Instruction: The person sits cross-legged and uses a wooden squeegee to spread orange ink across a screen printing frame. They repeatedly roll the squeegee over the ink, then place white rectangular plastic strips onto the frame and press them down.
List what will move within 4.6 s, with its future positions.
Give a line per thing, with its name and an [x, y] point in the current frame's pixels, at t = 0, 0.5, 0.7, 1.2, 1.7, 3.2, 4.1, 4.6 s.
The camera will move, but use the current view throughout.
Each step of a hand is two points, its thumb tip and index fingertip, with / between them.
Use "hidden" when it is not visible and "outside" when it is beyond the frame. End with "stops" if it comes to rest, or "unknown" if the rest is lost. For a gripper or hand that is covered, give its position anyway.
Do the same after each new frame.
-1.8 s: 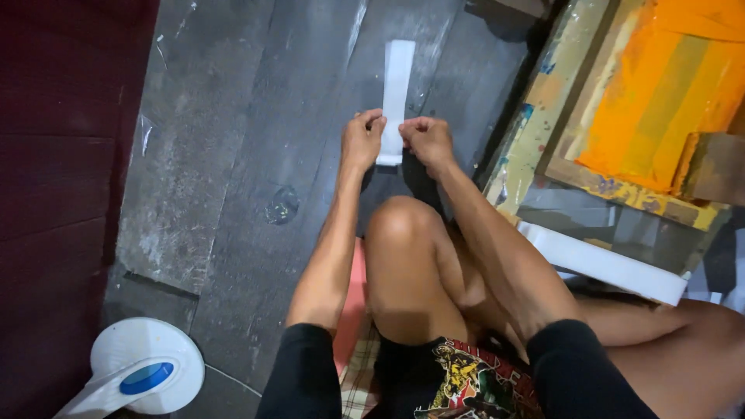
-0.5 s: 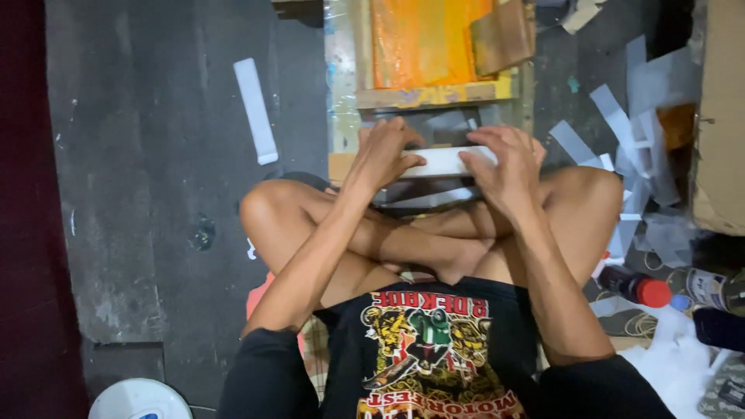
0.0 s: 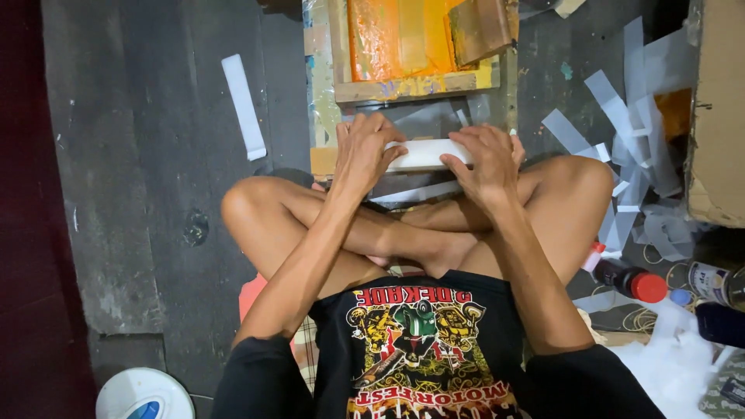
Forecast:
translucent plastic strip: hidden [489, 147] [541, 150] [588, 155] [546, 147] [435, 101] [464, 86] [467, 103]
left hand: [406, 152]/[403, 145] [456, 139]/[455, 137] [513, 151]/[513, 145] [546, 151]/[542, 159] [541, 152]/[540, 151] [357, 75]/[356, 63] [381, 103]/[384, 100] [355, 113]/[339, 85]
right hand: [445, 157]/[453, 137] [537, 142]/[544, 130] [571, 144]/[575, 132] [636, 143]/[614, 151] [552, 136]/[550, 139] [508, 107]/[519, 104] [450, 87]/[453, 84] [476, 110]/[473, 107]

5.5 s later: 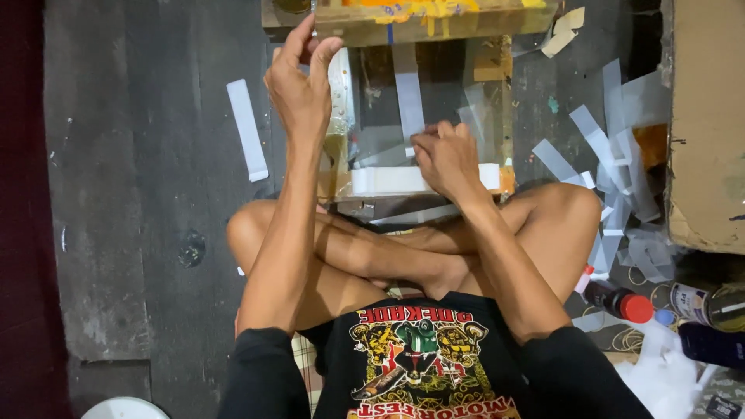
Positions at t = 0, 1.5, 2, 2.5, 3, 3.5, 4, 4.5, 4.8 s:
orange-inked screen printing frame: [431, 14] [421, 16] [423, 21] [418, 54] stops
thick stack of white plastic strips: [410, 179] [410, 179] [410, 179] [410, 179] [421, 180] [429, 186] [427, 185] [424, 168] [425, 174]
translucent plastic strip: [409, 95] [416, 76] [416, 78] [418, 123] hidden hidden hidden hidden hidden
left hand: [335, 40]/[312, 16] [334, 26]/[319, 6] [335, 32]/[319, 9] [359, 121]/[343, 101] [351, 132]/[335, 110] [389, 202]/[394, 173] [384, 201]/[386, 181] [381, 181]/[389, 164] [388, 192]/[393, 162]
right hand: [419, 147]/[412, 143] [428, 144]/[415, 118] [432, 144]/[418, 127] [454, 169]/[437, 162] [451, 185]/[455, 154] [458, 203]/[459, 168] [464, 196]/[471, 181] [470, 181]/[462, 158] [470, 190]/[454, 163]

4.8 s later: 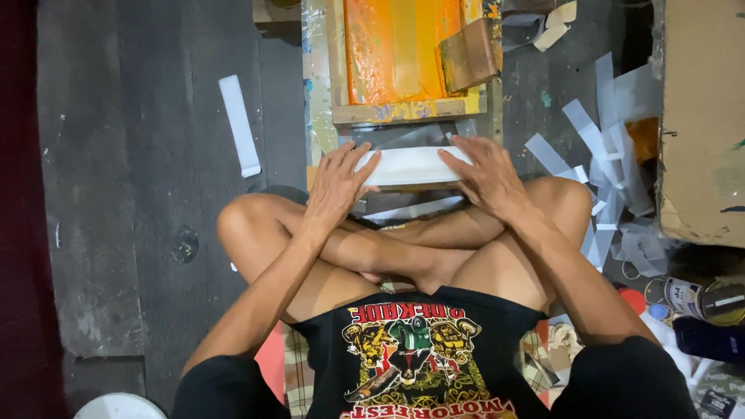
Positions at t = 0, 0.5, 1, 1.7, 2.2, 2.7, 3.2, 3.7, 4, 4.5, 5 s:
wooden squeegee: [469, 56] [469, 56] [469, 56] [469, 56] [466, 49] outside [399, 48] [408, 81] [404, 63] outside [399, 20]
left hand: [376, 184]/[380, 153] [373, 186]/[377, 151] [379, 195]/[377, 149] [369, 188]/[372, 157] [374, 85]/[367, 69] [373, 2]/outside [376, 66]/[382, 50] [383, 100]/[382, 87] [383, 87]/[375, 59] [374, 8]/outside [356, 35]/[378, 21]
right hand: [458, 181]/[441, 155] [448, 184]/[446, 155] [444, 192]/[440, 150] [451, 186]/[440, 152] [467, 67]/[489, 55] outside [422, 60]/[404, 42] [422, 91]/[427, 59] [414, 83]/[428, 43] outside [421, 32]/[416, 16]

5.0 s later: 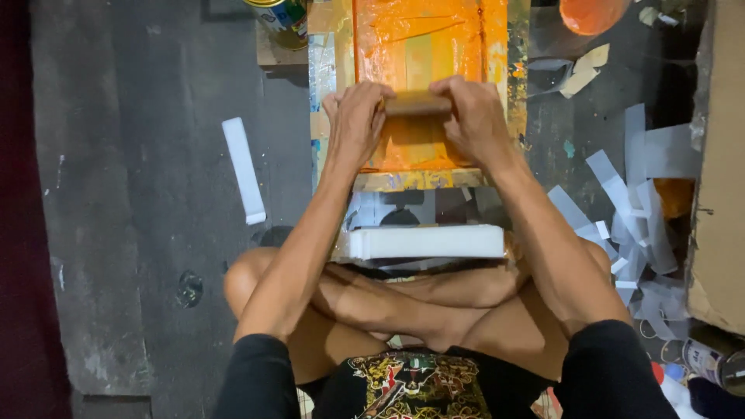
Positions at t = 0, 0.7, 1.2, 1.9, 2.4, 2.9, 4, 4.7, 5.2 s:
wooden squeegee: [417, 106] [423, 169] [422, 120] [419, 75] [424, 170] [422, 160] [418, 100] [424, 158] [419, 96]
left hand: [369, 110]/[393, 100] [393, 176]/[391, 164] [388, 137]/[388, 118] [374, 81]/[391, 69] [391, 173]/[395, 171] [395, 171]/[391, 164] [370, 101]/[390, 96] [393, 169]/[391, 158] [399, 114]/[386, 109]
right hand: [439, 106]/[435, 94] [442, 189]/[447, 173] [438, 139]/[450, 119] [448, 69]/[441, 63] [443, 174]/[448, 167] [440, 170]/[447, 151] [440, 97]/[435, 93] [443, 172]/[448, 147] [436, 115]/[442, 86]

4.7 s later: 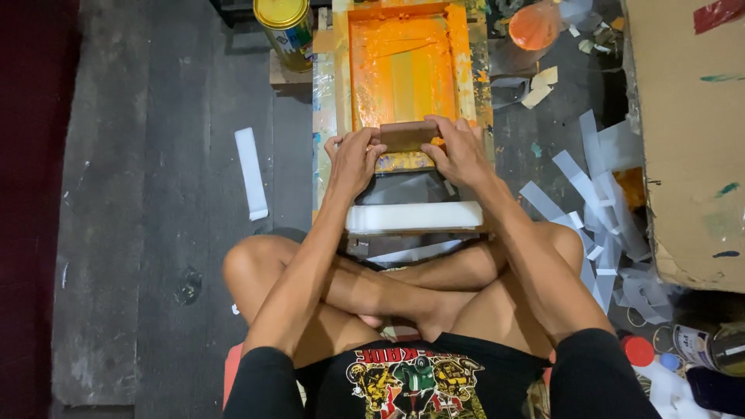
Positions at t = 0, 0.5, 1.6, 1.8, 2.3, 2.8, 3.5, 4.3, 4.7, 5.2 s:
wooden squeegee: [409, 135] [402, 85] [405, 137] [405, 138] [402, 94] [398, 50] [403, 137] [401, 105] [398, 52] [399, 105]
left hand: [383, 147]/[381, 138] [386, 95]/[376, 96] [377, 149]/[380, 139] [381, 150]/[379, 141] [379, 105]/[377, 85] [361, 57]/[371, 48] [375, 148]/[375, 133] [382, 120]/[376, 105] [362, 62]/[376, 52] [371, 112]/[376, 104]
right hand: [424, 146]/[427, 123] [417, 103]/[421, 80] [425, 143]/[427, 131] [422, 143]/[423, 131] [420, 105]/[422, 82] [415, 46]/[417, 41] [424, 142]/[426, 132] [411, 122]/[420, 95] [417, 51]/[415, 44] [419, 105]/[416, 98]

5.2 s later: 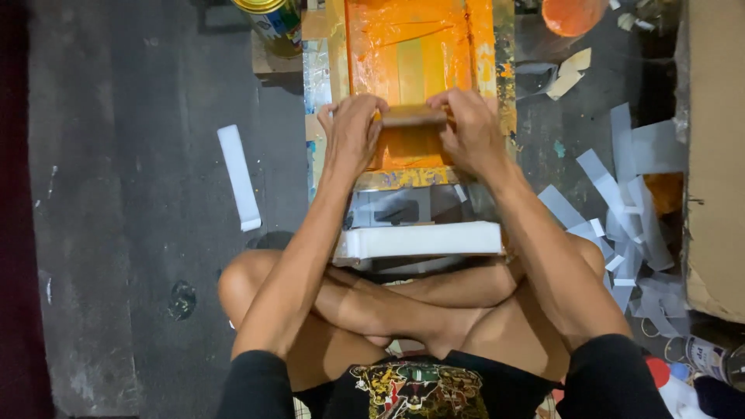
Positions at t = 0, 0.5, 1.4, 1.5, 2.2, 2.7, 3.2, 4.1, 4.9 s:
wooden squeegee: [412, 116] [414, 155] [408, 46] [409, 47] [414, 157] [413, 137] [410, 51] [414, 161] [482, 124]
left hand: [378, 121]/[384, 113] [387, 168]/[385, 156] [370, 57]/[378, 48] [368, 60]/[379, 45] [379, 167]/[382, 152] [389, 156]/[380, 131] [382, 68]/[379, 42] [378, 170]/[383, 156] [389, 170]/[351, 125]
right hand: [436, 116]/[433, 111] [436, 167]/[436, 145] [427, 49]/[433, 36] [428, 43]/[430, 33] [435, 164]/[440, 153] [425, 157]/[442, 110] [425, 66]/[436, 31] [442, 168]/[435, 154] [477, 136]/[489, 146]

